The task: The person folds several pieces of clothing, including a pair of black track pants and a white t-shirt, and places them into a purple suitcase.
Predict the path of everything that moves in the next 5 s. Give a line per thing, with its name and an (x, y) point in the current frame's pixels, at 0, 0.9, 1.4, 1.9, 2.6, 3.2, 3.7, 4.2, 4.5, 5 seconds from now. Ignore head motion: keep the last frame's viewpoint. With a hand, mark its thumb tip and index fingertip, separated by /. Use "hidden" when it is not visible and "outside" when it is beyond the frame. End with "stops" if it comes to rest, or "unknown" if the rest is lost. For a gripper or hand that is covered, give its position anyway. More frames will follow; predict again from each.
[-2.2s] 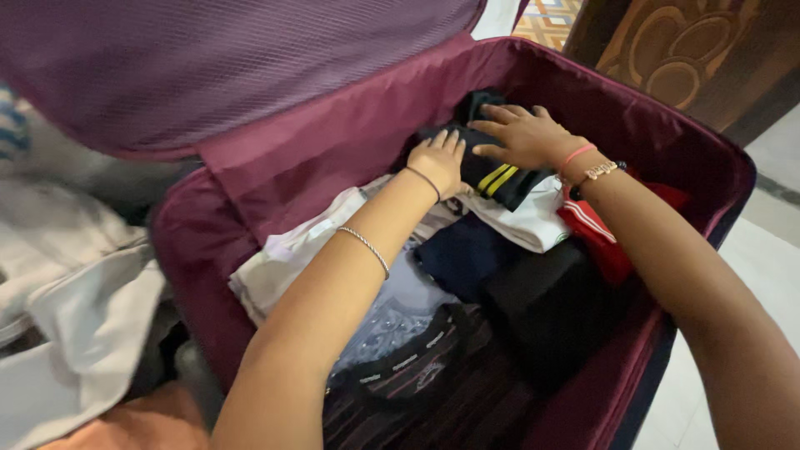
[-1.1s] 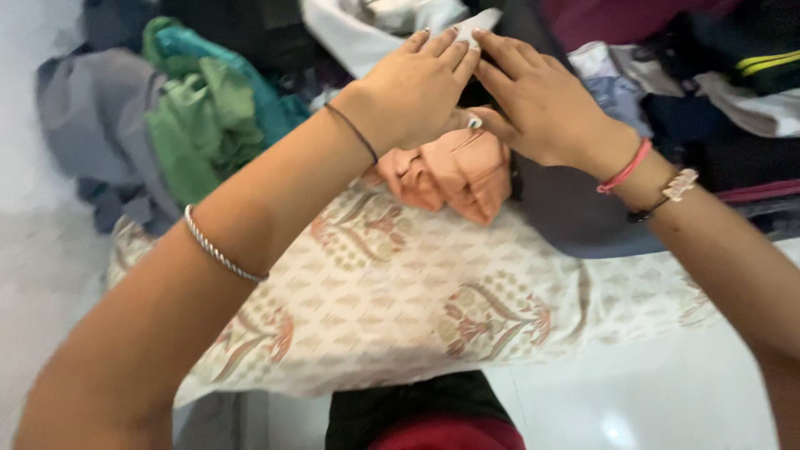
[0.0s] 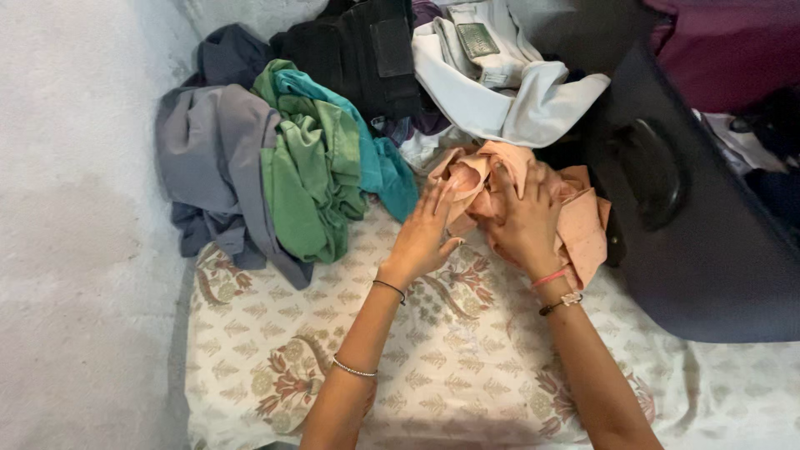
peach shirt: (525, 206) (400, 157) (405, 155) (429, 191) stops
light grey jeans: (498, 81) (498, 81) (480, 64) (435, 48) (422, 59) (418, 74) (430, 61) (437, 63) (473, 43) (463, 66)
white t-shirt: hidden hidden (483, 120) (483, 120) (483, 120) (483, 120) (510, 126) (482, 123) (437, 82) (428, 92)
left hand: (461, 244)/(452, 184) (401, 170)/(395, 132) (461, 155)/(458, 134) (429, 59)/(426, 41) (473, 101)/(483, 62) (467, 79)/(487, 61) (467, 111)/(503, 84) (450, 111)/(462, 96) (404, 71)/(406, 61) (394, 97)/(392, 85)
right hand: (489, 218)/(498, 166) (462, 158)/(470, 112) (497, 87)/(503, 68) (366, 123)/(361, 86) (519, 79)/(537, 51) (475, 127)/(494, 103) (528, 132)/(516, 124) (506, 148)/(509, 124) (539, 69)/(536, 51) (483, 143)/(482, 113)

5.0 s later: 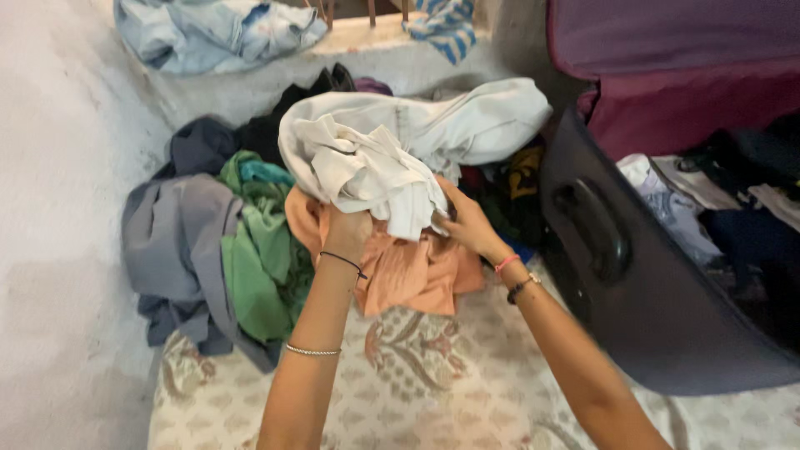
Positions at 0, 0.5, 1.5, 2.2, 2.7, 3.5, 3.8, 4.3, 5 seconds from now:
white t-shirt: (375, 175) (438, 287) (354, 419) (333, 416) (352, 403) (274, 402) (275, 430) (275, 428) (307, 423)
left hand: (348, 177)/(347, 165) (392, 301)/(375, 259) outside/(235, 442) (278, 446)/(246, 427) (259, 426)/(255, 423) outside outside outside/(372, 435) (403, 444)/(403, 428)
right hand: (437, 213)/(432, 185) (544, 202)/(536, 194) (394, 293)/(377, 279) (371, 370)/(368, 351) (432, 266)/(429, 265) (244, 209)/(244, 201) (254, 333)/(217, 311) outside/(417, 446) (472, 407)/(465, 398)

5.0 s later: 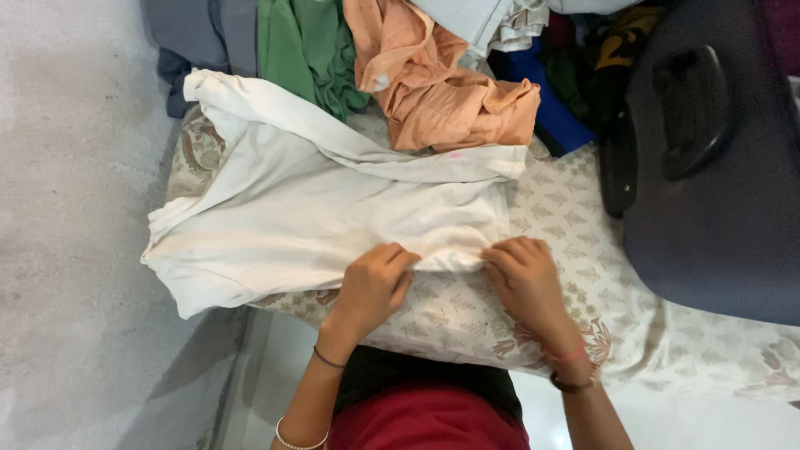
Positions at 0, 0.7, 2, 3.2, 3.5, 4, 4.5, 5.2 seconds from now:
white t-shirt: (338, 206) (380, 241) (396, 216) (383, 197) (373, 202) (367, 219) (390, 214) (382, 209)
left hand: (410, 272)/(416, 259) (277, 185)/(295, 152) outside (451, 266)/(457, 259) (517, 335)/(528, 291) (528, 307)/(531, 302) (532, 327)/(543, 326) (501, 275)/(506, 263)
right hand: (487, 269)/(484, 259) (518, 207)/(513, 178) (605, 116)/(601, 110) (554, 222)/(560, 200) (560, 250)/(563, 240) (588, 273)/(579, 264) (588, 263)/(580, 238) (555, 196)/(559, 202)

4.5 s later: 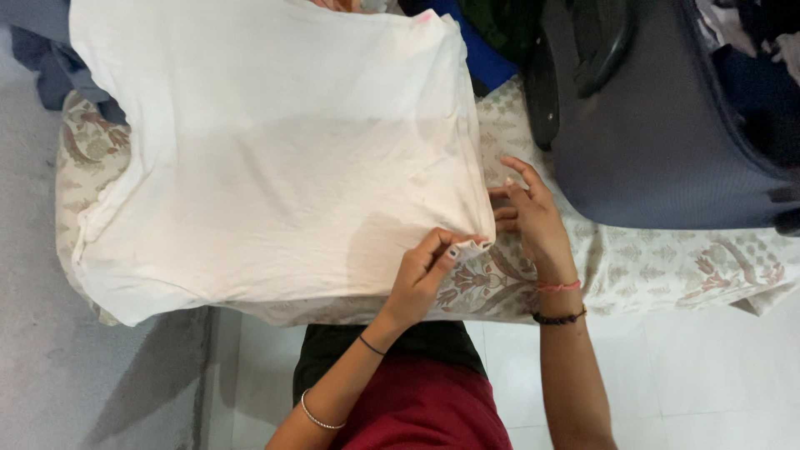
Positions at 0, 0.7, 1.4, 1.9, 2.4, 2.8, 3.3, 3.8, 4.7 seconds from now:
white t-shirt: (288, 156) (289, 158) (284, 155) (294, 167) (271, 152) (252, 168) (230, 189) (235, 182) (321, 136)
left hand: (455, 254)/(467, 251) (423, 208)/(427, 195) (415, 160)/(405, 111) (396, 182)/(382, 139) (156, 246)/(129, 218) (40, 231)/(31, 241) (62, 230)/(52, 242) (45, 239)/(40, 248) (122, 36)/(112, 28)
right hand: (508, 182)/(500, 159) (474, 121)/(479, 127) (436, 145)/(441, 102) (426, 167)/(415, 127) (303, 261)/(266, 217) (215, 321)/(169, 290) (181, 335)/(148, 326) (148, 347)/(108, 332) outside

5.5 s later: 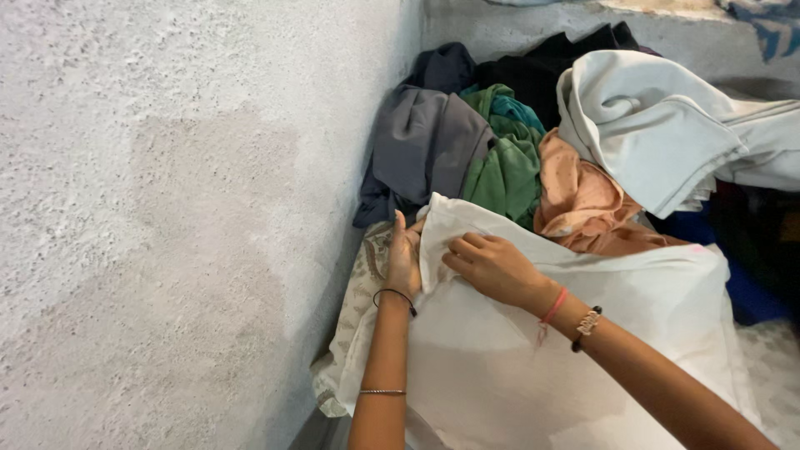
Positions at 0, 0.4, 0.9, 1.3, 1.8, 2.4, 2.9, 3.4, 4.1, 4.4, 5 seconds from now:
white t-shirt: (556, 344) (562, 361) (539, 361) (547, 377) (532, 367) (528, 366) (526, 367) (536, 377) (557, 378) (559, 381) (551, 373)
left hand: (401, 214)/(443, 213) (434, 224)/(430, 194) (485, 290)/(486, 272) (462, 296)/(462, 286) (453, 289)/(452, 283) (490, 284)/(488, 277) (479, 254)/(482, 241) (440, 246)/(418, 231) (448, 221)/(430, 223) (444, 259)/(451, 265) (423, 239)/(431, 231)
right hand: (462, 272)/(450, 259) (459, 290)/(447, 270) (580, 282)/(565, 258) (665, 281)/(650, 265) (717, 331)/(716, 325) (733, 324)/(721, 314) (713, 324)/(710, 305) (602, 354)/(602, 342) (452, 334)/(439, 317) (464, 313)/(450, 301) (490, 256)/(486, 247)

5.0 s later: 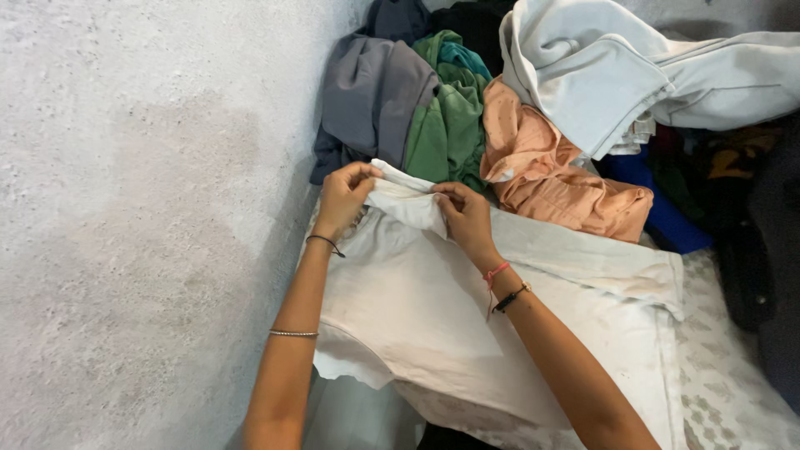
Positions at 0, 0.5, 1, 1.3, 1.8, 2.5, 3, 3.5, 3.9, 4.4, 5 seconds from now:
white t-shirt: (494, 306) (491, 303) (486, 293) (486, 294) (483, 300) (485, 284) (480, 272) (513, 268) (514, 265) (517, 274) (520, 277)
left hand: (371, 183)/(379, 176) (396, 142)/(373, 145) (371, 169)/(368, 177) (394, 197)/(389, 173) (394, 205)/(397, 173) (341, 251)/(326, 241) (340, 264)/(348, 257) (332, 238)/(350, 246) (340, 240)/(342, 239) (336, 227)/(342, 241) (330, 222)/(345, 239)
right hand: (438, 198)/(434, 191) (441, 187)/(443, 184) (429, 193)/(428, 184) (415, 215)/(405, 193) (424, 220)/(412, 188) (396, 288)/(377, 257) (376, 358)/(348, 352) (419, 233)/(414, 230) (401, 252)/(390, 249) (386, 272)/(386, 262) (363, 264)/(370, 259)

